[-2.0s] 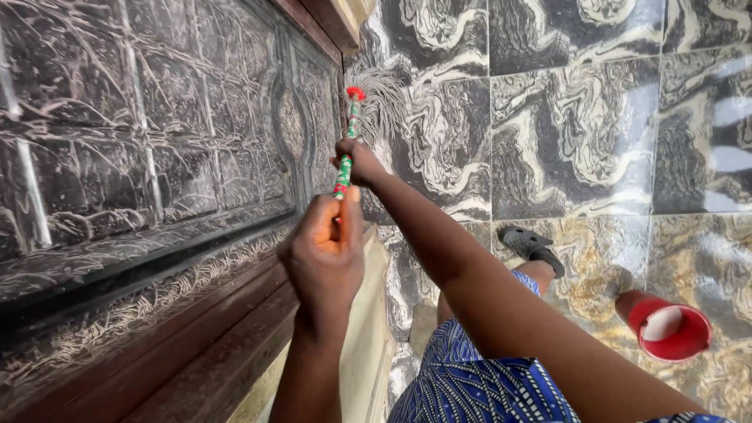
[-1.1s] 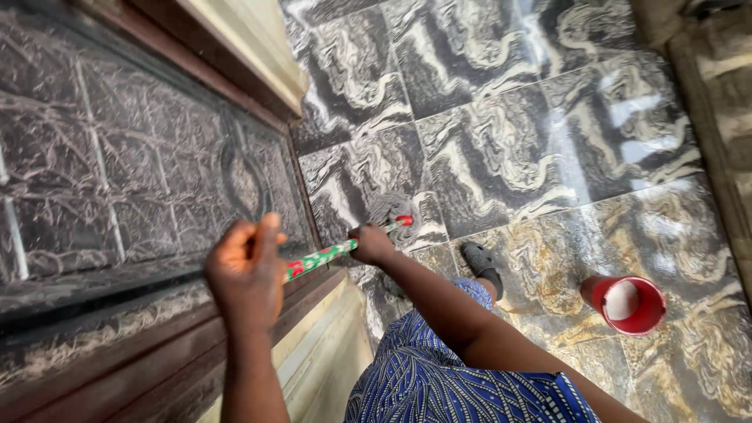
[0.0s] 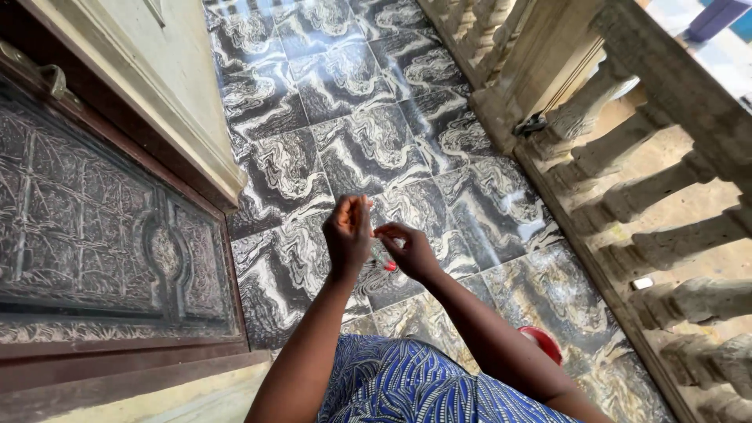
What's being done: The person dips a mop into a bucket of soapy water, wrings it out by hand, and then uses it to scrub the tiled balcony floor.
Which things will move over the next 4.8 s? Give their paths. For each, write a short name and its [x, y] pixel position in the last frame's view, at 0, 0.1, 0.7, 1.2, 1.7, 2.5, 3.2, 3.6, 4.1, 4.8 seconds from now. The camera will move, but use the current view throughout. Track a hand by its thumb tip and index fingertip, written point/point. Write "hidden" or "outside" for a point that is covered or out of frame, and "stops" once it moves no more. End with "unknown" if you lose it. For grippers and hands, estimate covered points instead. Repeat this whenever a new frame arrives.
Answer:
string mop with green patterned handle: [381, 253] [385, 246] [406, 210] [414, 243] [454, 262] [496, 263] [525, 213] [494, 180] [533, 175] [481, 164]
left hand: [362, 199]/[367, 211] [385, 197]/[387, 207] [422, 200]/[421, 198] [451, 238]/[447, 237] [488, 271]/[496, 259] [548, 289]/[544, 287] [575, 243]/[575, 237] [534, 210]/[535, 208] [588, 186]/[583, 188] [530, 183]/[523, 186]
right hand: [380, 237]/[377, 231] [401, 217]/[398, 212] [417, 196]/[412, 191] [447, 210]/[457, 235] [523, 257]/[519, 278] [630, 265]/[631, 286] [639, 211]/[635, 227] [580, 182]/[575, 197] [627, 151]/[627, 166] [560, 174]/[555, 184]

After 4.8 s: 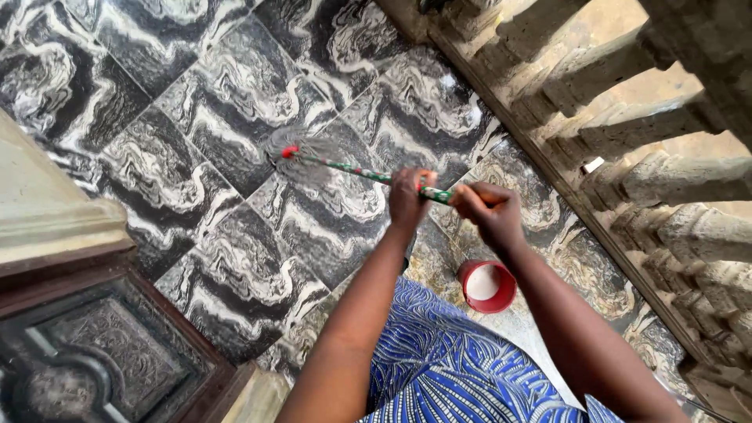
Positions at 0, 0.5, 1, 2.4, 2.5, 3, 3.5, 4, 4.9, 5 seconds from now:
string mop with green patterned handle: [358, 172] [471, 118] [473, 139] [492, 165] [496, 160] [445, 124] [361, 69] [298, 15] outside outside
left hand: [431, 175]/[424, 176] [550, 148]/[539, 137] [556, 145]/[546, 155] [533, 137]/[523, 151] [524, 128]/[515, 146] [487, 97]/[482, 109] [428, 52]/[425, 73] outside/[364, 15] outside outside
right hand: [462, 191]/[457, 204] [561, 147]/[554, 170] [640, 79]/[639, 114] [588, 183]/[604, 188] [582, 179]/[599, 181] [529, 107]/[530, 117] [451, 40]/[456, 52] outside outside outside

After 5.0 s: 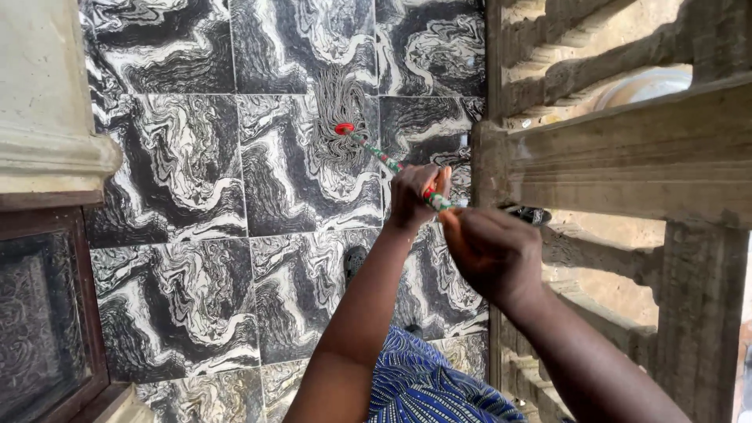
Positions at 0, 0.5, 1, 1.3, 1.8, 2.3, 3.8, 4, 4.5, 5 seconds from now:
string mop with green patterned handle: [388, 162] [397, 145] [436, 224] [423, 271] [464, 349] outside outside outside outside outside
left hand: [447, 170]/[436, 184] [440, 160]/[429, 169] [488, 215]/[476, 222] [475, 244]/[466, 251] [513, 335]/[515, 329] [506, 410]/[505, 401] outside outside outside outside
right hand: [443, 224]/[454, 234] [424, 211]/[441, 232] [513, 230]/[514, 262] [543, 277]/[535, 301] [566, 408]/[561, 421] outside outside outside outside outside

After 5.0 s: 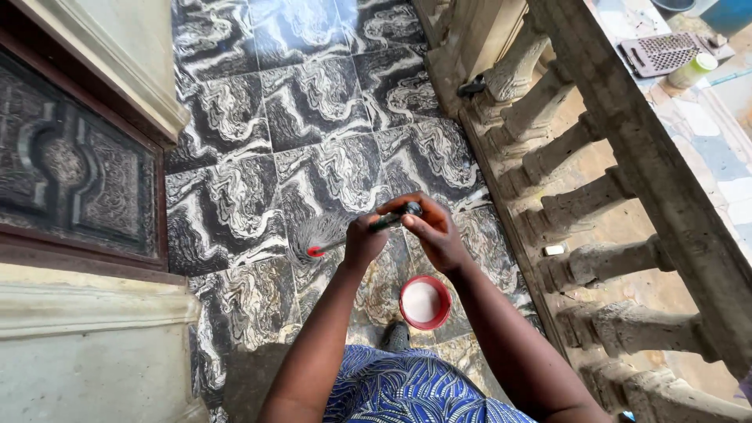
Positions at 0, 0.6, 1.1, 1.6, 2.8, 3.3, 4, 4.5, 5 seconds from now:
string mop with green patterned handle: [350, 236] [400, 185] [516, 169] [520, 202] [464, 254] [455, 247] [433, 243] [460, 246] [437, 239]
left hand: [383, 222]/[381, 225] [413, 173]/[409, 182] [542, 174]/[531, 186] [534, 192]/[517, 201] [482, 232]/[475, 233] [471, 234]/[469, 221] [447, 223]/[448, 211] [484, 221]/[479, 199] [452, 213]/[450, 201]
right hand: [413, 215]/[402, 211] [446, 151]/[404, 149] unknown

